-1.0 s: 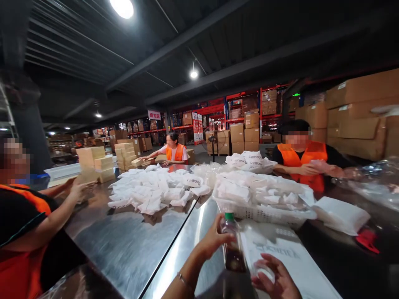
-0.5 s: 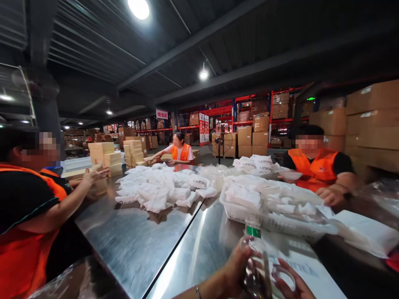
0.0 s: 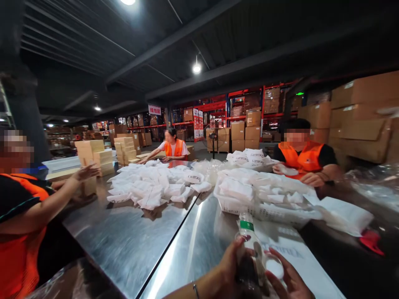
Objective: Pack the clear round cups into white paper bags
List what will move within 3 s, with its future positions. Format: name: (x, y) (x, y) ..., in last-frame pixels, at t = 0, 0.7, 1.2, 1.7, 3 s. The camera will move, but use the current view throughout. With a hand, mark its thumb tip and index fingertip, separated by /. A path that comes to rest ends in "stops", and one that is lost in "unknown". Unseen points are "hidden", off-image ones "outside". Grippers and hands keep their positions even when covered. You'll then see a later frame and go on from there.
white bottle cap: (274, 268) (273, 272) (270, 272) (271, 272) (273, 281)
right hand: (267, 268)/(268, 251) (265, 273)/(264, 251) (264, 277)/(262, 254) (265, 276)/(263, 254) (263, 284)/(263, 259)

